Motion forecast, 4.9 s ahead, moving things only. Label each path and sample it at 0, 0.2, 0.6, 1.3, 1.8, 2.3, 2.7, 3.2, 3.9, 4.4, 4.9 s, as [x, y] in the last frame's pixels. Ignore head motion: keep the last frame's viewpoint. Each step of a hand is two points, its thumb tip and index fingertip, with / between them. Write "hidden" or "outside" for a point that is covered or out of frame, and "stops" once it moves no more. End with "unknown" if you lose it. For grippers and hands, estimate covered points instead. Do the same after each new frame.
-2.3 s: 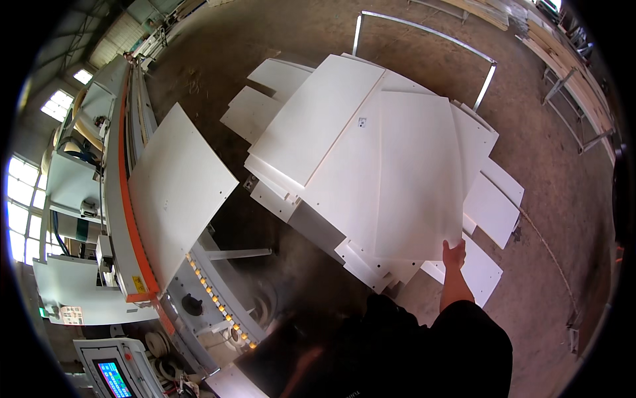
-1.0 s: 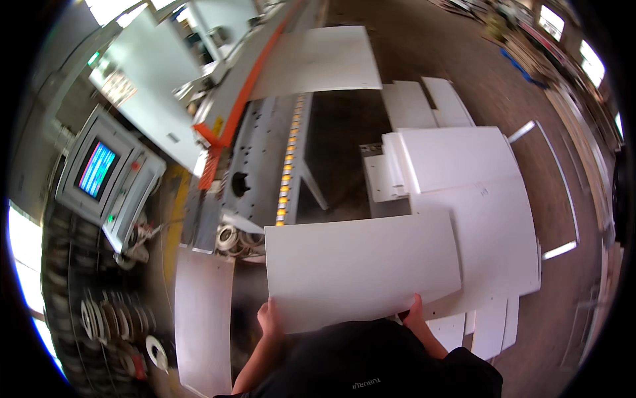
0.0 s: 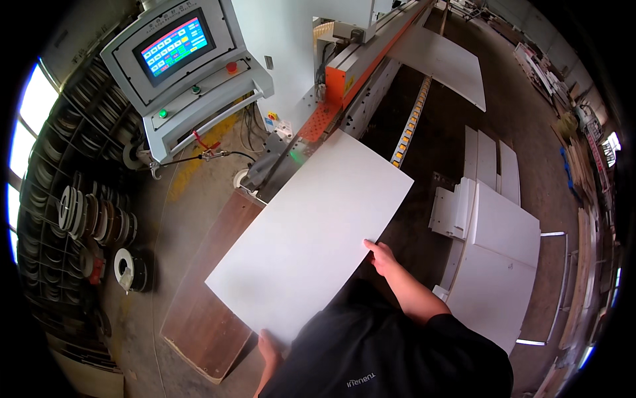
plain white rectangular panel: [310, 234] [310, 228] [298, 223] [305, 222] [308, 222] [301, 225] [298, 229] [299, 228] [318, 202] [332, 174] [391, 89]
air blow gun with long nozzle and hose: [206, 155] [206, 155] [206, 155] [197, 163] [250, 205] [259, 229] [243, 311] [236, 321] [242, 321] [236, 304] [317, 296]
left hand: [262, 328]/[272, 329] [264, 329]/[274, 331] [239, 308]/[227, 306] [199, 166]/[197, 167] [253, 216]/[243, 211] [265, 237]/[261, 237] [247, 316]/[242, 310] [246, 326]/[238, 322] [252, 324]/[242, 324] [242, 314]/[233, 308] [313, 302]/[312, 293]
right hand: [366, 242]/[365, 242] [360, 239]/[356, 239] [339, 238]/[340, 246] [340, 240]/[344, 249] [339, 238]/[341, 244] [337, 239]/[343, 246] [346, 235]/[347, 248] [341, 234]/[347, 246] [367, 190]/[369, 199] [368, 191]/[372, 199] [420, 271]/[417, 271]

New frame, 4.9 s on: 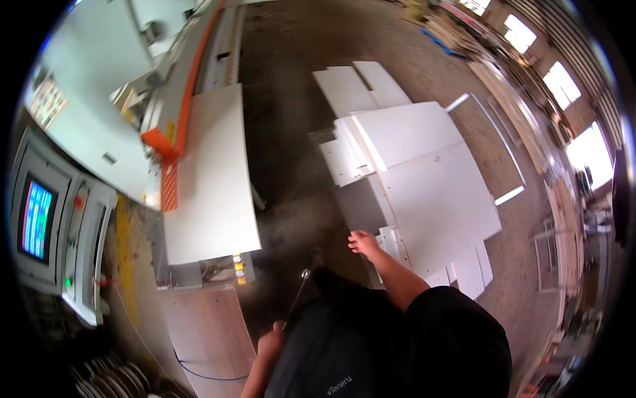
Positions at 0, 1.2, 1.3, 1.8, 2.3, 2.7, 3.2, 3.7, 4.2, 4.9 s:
plain white oblong panel: [409, 132] [409, 132] [409, 132] [409, 132] [409, 132] [409, 132] [401, 134] [403, 132] [406, 133] [380, 172]
air blow gun with long nozzle and hose: [282, 326] [303, 294] [251, 299] [117, 308] [118, 286] stops
left hand: [287, 331]/[279, 324] [308, 301]/[304, 293] [259, 303]/[252, 293] [122, 305]/[117, 306] [127, 286]/[127, 287] [259, 241]/[259, 239] [296, 291]/[292, 288] [303, 273]/[300, 268] [301, 277]/[301, 273] [327, 221]/[327, 226]
right hand: [352, 233]/[350, 234] [403, 238]/[398, 246] [382, 240]/[380, 249] [364, 249]/[364, 253] [363, 249]/[367, 254] [374, 212]/[376, 221] [383, 171]/[382, 181] [363, 176]/[359, 181] [371, 168]/[363, 170] [368, 231]/[363, 244]

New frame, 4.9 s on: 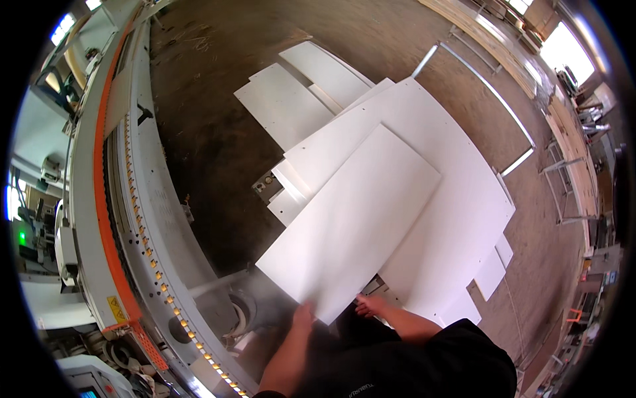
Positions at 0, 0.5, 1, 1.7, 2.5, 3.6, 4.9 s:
plain white oblong panel: [350, 221] [300, 302] outside outside outside outside outside
large white drilled panel with label: [442, 204] [442, 204] [442, 204] [442, 204] [442, 204] [442, 204] [403, 243]
left hand: [307, 300]/[311, 301] [261, 357]/[273, 358] outside outside outside [315, 383]/[316, 382] [361, 337]/[364, 337]
right hand: [357, 294]/[356, 303] [387, 255]/[376, 258] [324, 292]/[321, 294] [258, 374]/[258, 365] [224, 352]/[223, 340] [409, 340]/[408, 337] [391, 345]/[388, 344]

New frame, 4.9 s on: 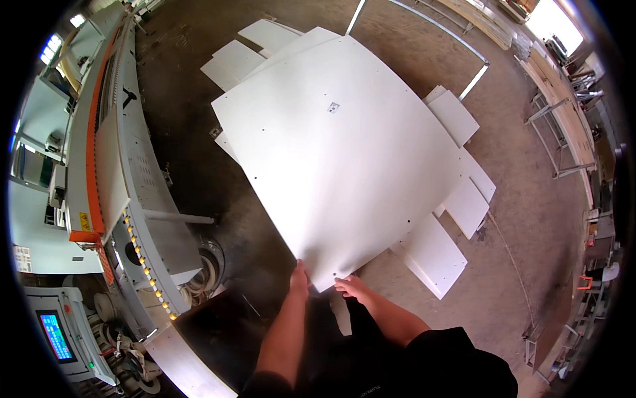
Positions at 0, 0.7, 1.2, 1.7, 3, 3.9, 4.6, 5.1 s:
large white drilled panel with label: [336, 154] [318, 180] [278, 235] [234, 306] [237, 306] [196, 337] [181, 306] [163, 293]
left hand: [301, 262]/[307, 265] [279, 297]/[289, 296] [253, 365]/[264, 366] [236, 393]/[248, 394] [227, 394]/[211, 392] [187, 347]/[172, 341] [163, 319]/[151, 314] [197, 362]/[182, 357]
right hand: [338, 276]/[340, 279] [392, 262]/[394, 267] [433, 220]/[441, 223] [411, 243]/[419, 249] [412, 293]/[414, 299] [394, 319]/[398, 311] [360, 289]/[360, 287] [320, 255]/[332, 247]

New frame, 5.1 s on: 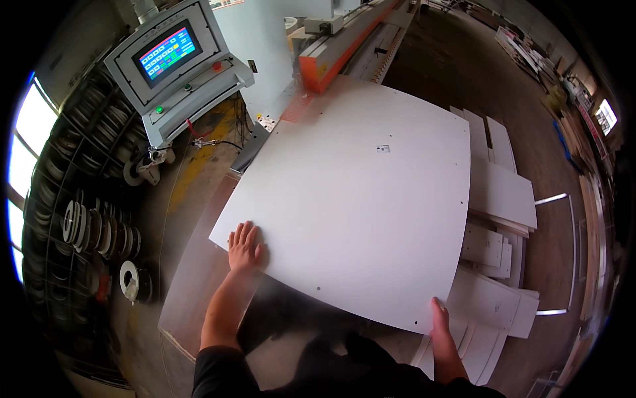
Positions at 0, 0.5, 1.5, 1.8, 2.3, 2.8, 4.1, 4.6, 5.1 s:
large white drilled panel with label: [356, 197] [364, 172] [386, 116] [416, 46] stops
narrow white drilled panel with label: [481, 298] [481, 298] [481, 298] [481, 298] [481, 298] [481, 298] [413, 280] [369, 250] [289, 219]
left hand: [261, 246]/[254, 227] [280, 209]/[274, 192] [322, 180]/[317, 161] [319, 193]/[314, 188] [321, 195]/[320, 191] [330, 199]/[324, 191] [399, 251]/[398, 255] [304, 237]/[307, 244] [222, 275]/[214, 273]
right hand: [434, 299]/[434, 302] [446, 261]/[446, 268] [421, 301]/[427, 298] [396, 338]/[396, 339] [390, 337]/[384, 341] [422, 318]/[414, 325] [441, 307]/[434, 306] [430, 265]/[424, 268] [335, 194]/[334, 199]

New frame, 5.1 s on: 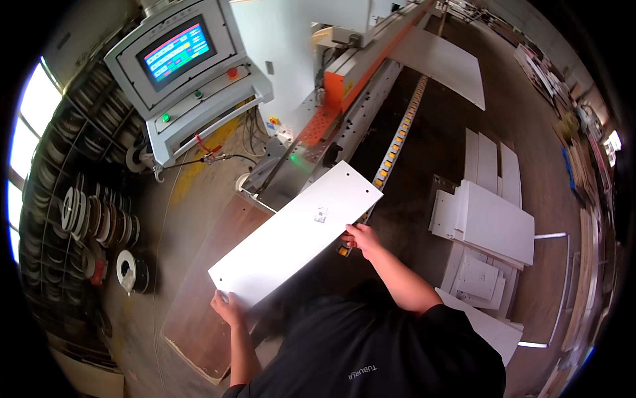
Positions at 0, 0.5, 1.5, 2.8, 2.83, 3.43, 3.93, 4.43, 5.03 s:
narrow white drilled panel with label: [296, 237] [277, 243] [279, 247] [278, 243] [278, 243] [280, 241] [288, 230] [290, 225] [285, 223]
air blow gun with long nozzle and hose: [211, 158] [211, 158] [211, 158] [152, 189] [163, 190] [208, 277] [203, 295] [176, 332] [224, 301]
left hand: [228, 294]/[220, 291] [248, 297]/[240, 288] [260, 267]/[259, 270] [164, 191]/[162, 191] [176, 195]/[173, 196] [219, 290]/[208, 293] [212, 308]/[203, 312] [188, 343]/[181, 346] [229, 311]/[218, 315]
right hand: [348, 227]/[345, 230] [334, 178]/[336, 179] [333, 183]/[333, 185] [344, 189]/[344, 190] [343, 187]/[343, 189] [315, 219]/[319, 228] [323, 199]/[326, 208] [324, 191]/[326, 199] [316, 200]/[323, 209]

